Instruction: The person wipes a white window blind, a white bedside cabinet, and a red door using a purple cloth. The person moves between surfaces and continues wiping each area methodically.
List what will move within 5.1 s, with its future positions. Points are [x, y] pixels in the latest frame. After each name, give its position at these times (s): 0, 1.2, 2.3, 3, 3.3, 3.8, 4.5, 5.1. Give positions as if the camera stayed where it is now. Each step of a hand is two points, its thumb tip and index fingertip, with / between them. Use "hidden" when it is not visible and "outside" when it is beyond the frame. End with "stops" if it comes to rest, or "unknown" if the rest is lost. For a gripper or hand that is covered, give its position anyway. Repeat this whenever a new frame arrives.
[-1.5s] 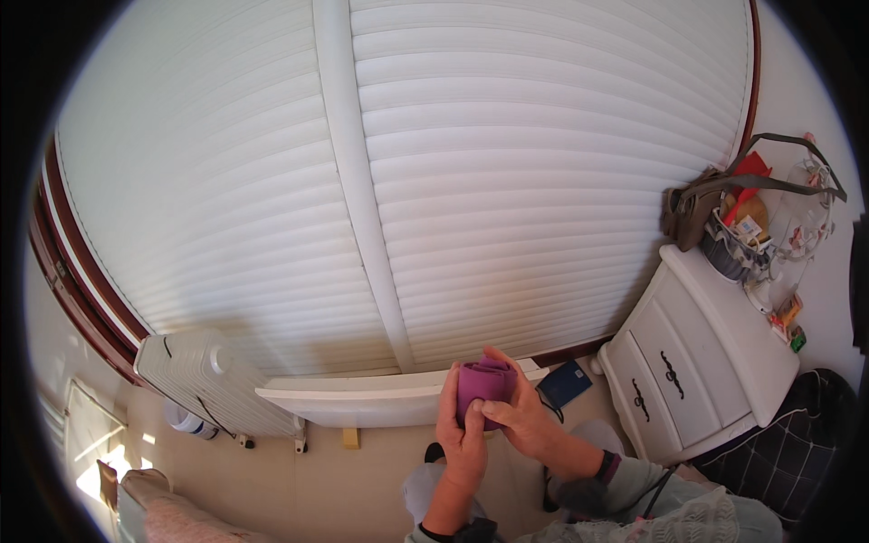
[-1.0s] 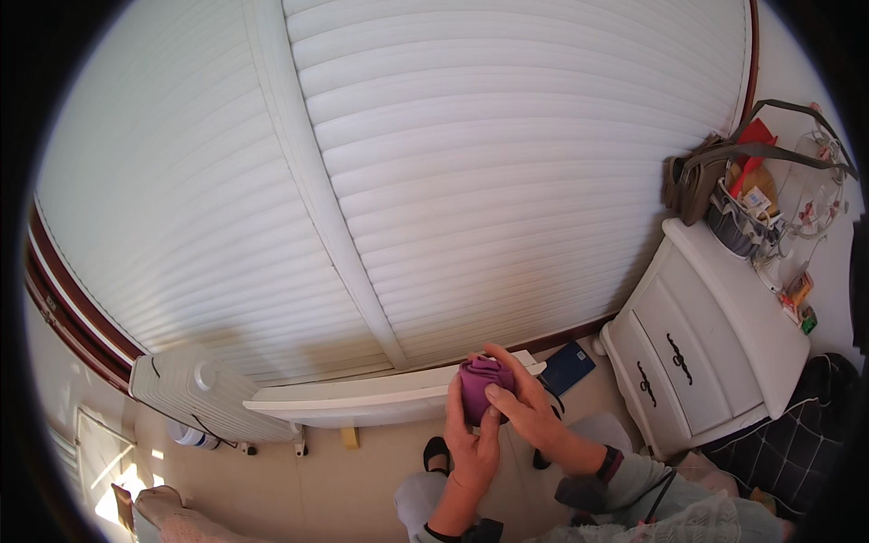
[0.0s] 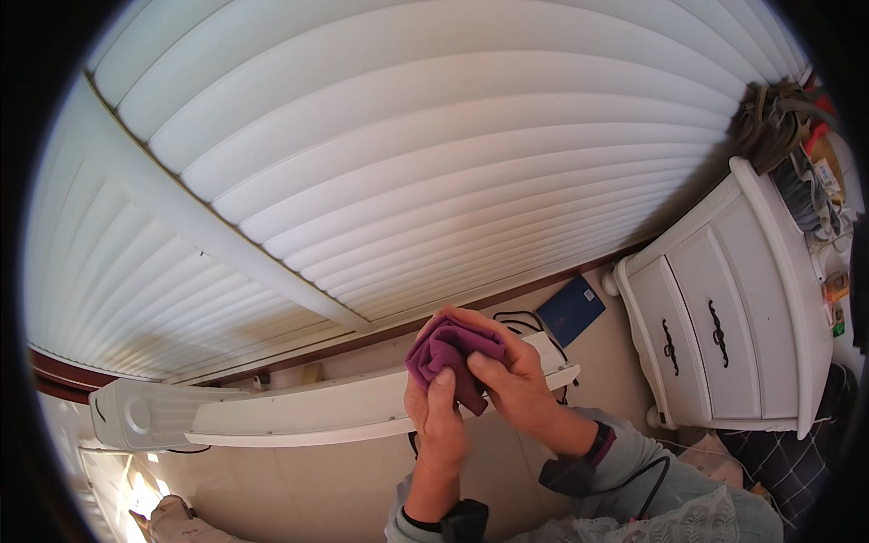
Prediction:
purple cloth: [454, 358] [473, 355] [470, 356] [475, 360] [474, 359] [471, 358] stops
left hand: [439, 371]/[434, 329] [464, 361]/[462, 326] [472, 369]/[460, 328] [452, 367]/[449, 330] [445, 361]/[444, 328] [435, 358]/[441, 330] [436, 360]/[435, 328] [457, 368]/[440, 329]
right hand: [470, 357]/[454, 311] [499, 343]/[494, 310] [495, 352]/[500, 342] [494, 342]/[476, 307] [503, 331]/[480, 312] [498, 325]/[478, 310] [498, 324]/[473, 310] [476, 344]/[478, 324]

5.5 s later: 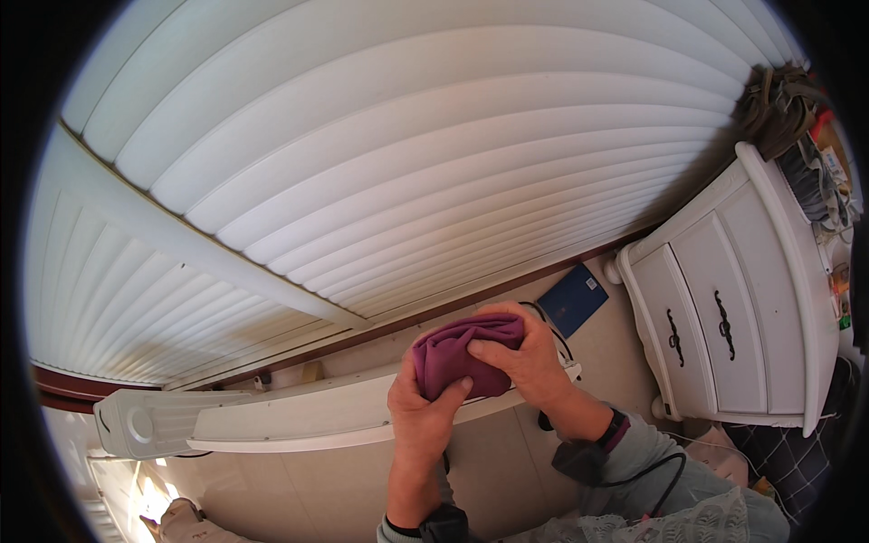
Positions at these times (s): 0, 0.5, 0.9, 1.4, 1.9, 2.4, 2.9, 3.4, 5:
purple cloth: [466, 354] [450, 346] [447, 346] [459, 338] [464, 333] [476, 333] [266, 332] [372, 295] [476, 280]
left hand: [469, 377]/[441, 333] [452, 368]/[424, 333] [444, 365]/[412, 333] [473, 365]/[419, 318] [473, 365]/[426, 320] [301, 380]/[278, 351] [218, 432]/[210, 409] [220, 431]/[212, 408] [222, 426]/[216, 401]
right hand: [470, 348]/[474, 313] [461, 361]/[472, 292] [462, 356]/[462, 314] [454, 369]/[451, 318] [482, 336]/[461, 310] [486, 335]/[467, 308] [297, 331]/[274, 330] [391, 296]/[383, 297] [501, 281]/[495, 280]

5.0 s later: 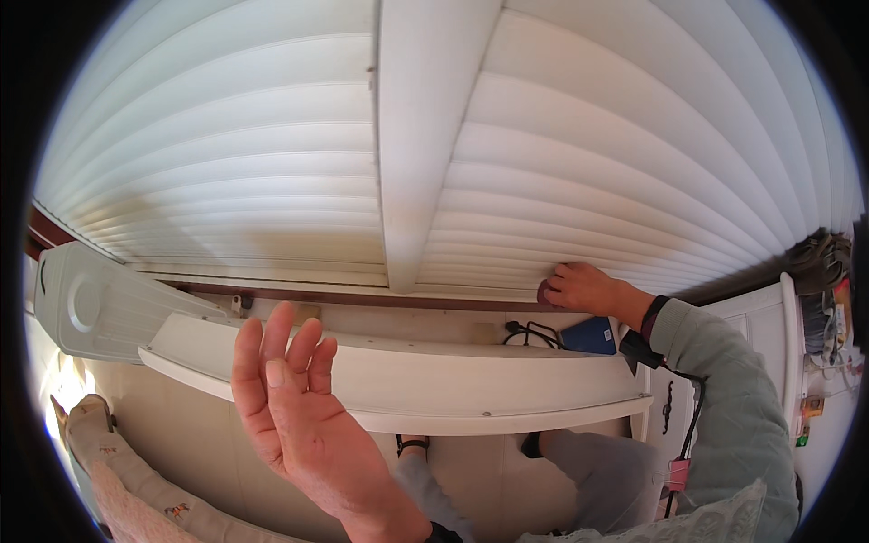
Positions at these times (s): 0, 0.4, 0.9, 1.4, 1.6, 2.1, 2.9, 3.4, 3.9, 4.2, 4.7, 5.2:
purple cloth: [546, 291] [706, 352] [780, 403] [756, 319] [742, 289] [681, 317] [645, 384] [621, 418] [625, 346] [626, 362] [627, 398] [625, 439]
left hand: [257, 369]/[248, 318] [361, 327]/[351, 276] [473, 299]/[450, 259] unknown
right hand: [569, 301]/[565, 298] [716, 363]/[714, 349] [779, 417]/[785, 397] [759, 298]/[758, 282] [744, 304]/[745, 290] [684, 330]/[682, 316] [636, 326]/[638, 312] [624, 426]/[623, 416] [628, 354]/[627, 344] [625, 359]/[624, 349] [629, 411]/[630, 398] [626, 449]/[626, 441]

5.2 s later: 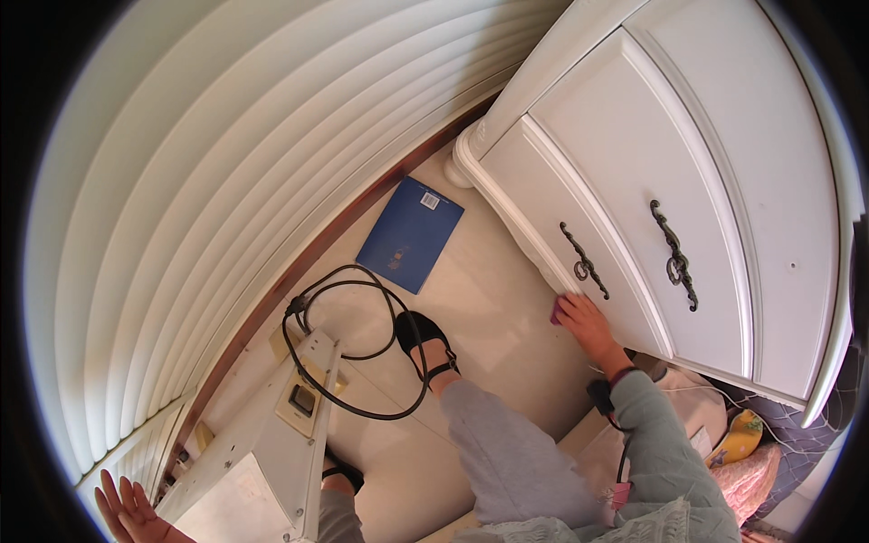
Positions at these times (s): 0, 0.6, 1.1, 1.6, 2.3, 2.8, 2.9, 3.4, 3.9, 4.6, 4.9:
purple cloth: [559, 311] [585, 352] [580, 349] [600, 339] [596, 233] [632, 340] [606, 288] [563, 196] [497, 178] [532, 168] [541, 217]
left hand: [120, 516]/[95, 484] [123, 503]/[99, 471] [118, 497]/[96, 465] unknown
right hand: [570, 324]/[561, 315] [594, 347]/[591, 349] [589, 348]/[586, 345] [609, 337]/[608, 329] [611, 239]/[606, 228] [636, 341]/[643, 330] [607, 305]/[615, 284] [578, 213]/[564, 192] [513, 195]/[504, 183] [541, 193]/[534, 188] [543, 242]/[539, 240]

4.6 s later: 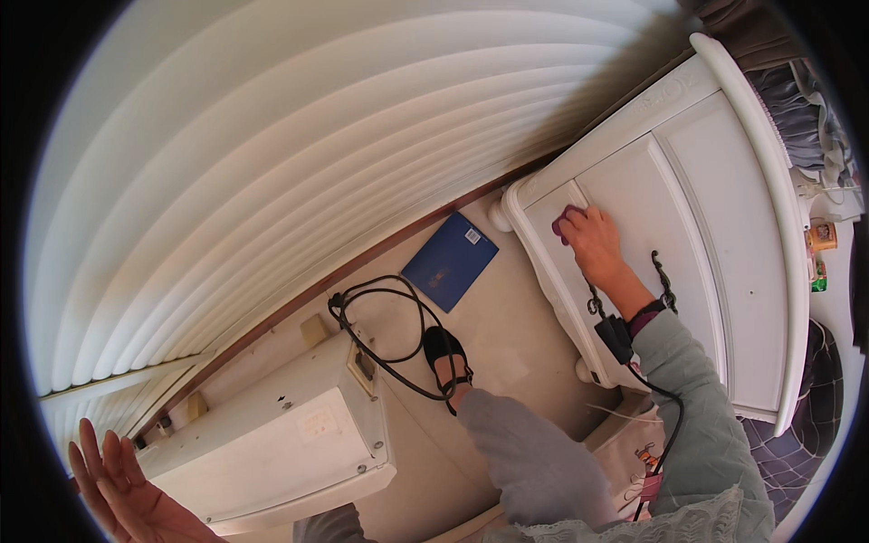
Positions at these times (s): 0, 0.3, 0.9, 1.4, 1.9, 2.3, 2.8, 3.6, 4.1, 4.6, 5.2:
purple cloth: [566, 221] [564, 263] [622, 356] [556, 286] [567, 319] [605, 244] [690, 137] [706, 245] [683, 257] [668, 382] [742, 462]
right hand: [570, 242]/[565, 237] [562, 283]/[559, 282] [622, 368]/[618, 356] [555, 308]/[552, 303] [574, 322]/[570, 318] [604, 255]/[601, 254] [697, 167]/[693, 155] [710, 263]/[709, 254] [692, 273]/[687, 274] [666, 390]/[666, 387] [735, 471]/[752, 453]

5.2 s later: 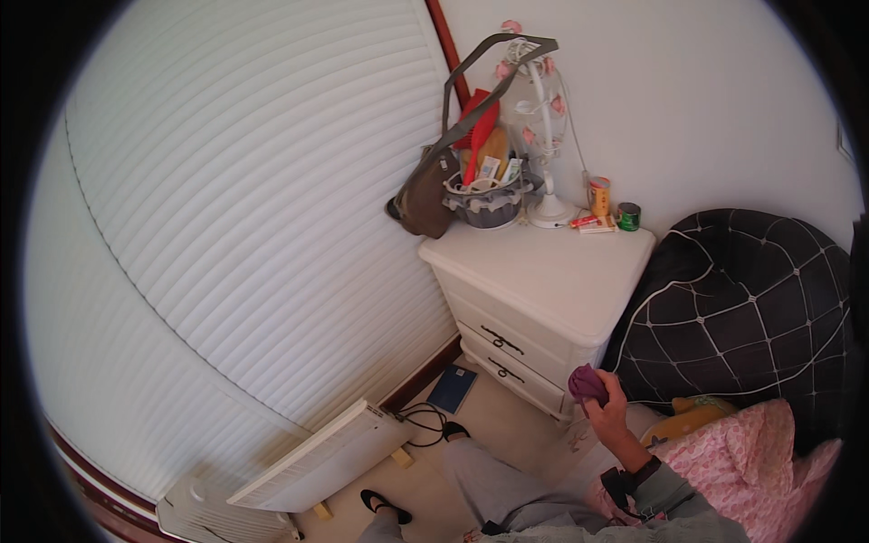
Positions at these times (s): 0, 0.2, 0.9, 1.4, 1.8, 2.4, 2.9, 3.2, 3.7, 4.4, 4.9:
purple cloth: [588, 386] [635, 351] [637, 255] [651, 235] [612, 267] [583, 275] [588, 241] [543, 239] [522, 228] [461, 232] [449, 244]
left hand: outside outside outside outside [387, 542]/[382, 536] outside [373, 532]/[365, 525] [384, 522]/[374, 515] [385, 519]/[376, 512] [391, 516]/[384, 510] [388, 511]/[382, 504]
right hand: [589, 396]/[593, 374] [629, 363]/[642, 338] [631, 260]/[639, 248] [649, 240]/[652, 232] [620, 277]/[614, 258] [598, 290]/[588, 270] [591, 250]/[586, 235] [551, 246]/[545, 234] [528, 233]/[525, 219] [470, 236]/[464, 224] [458, 248]/[448, 236]

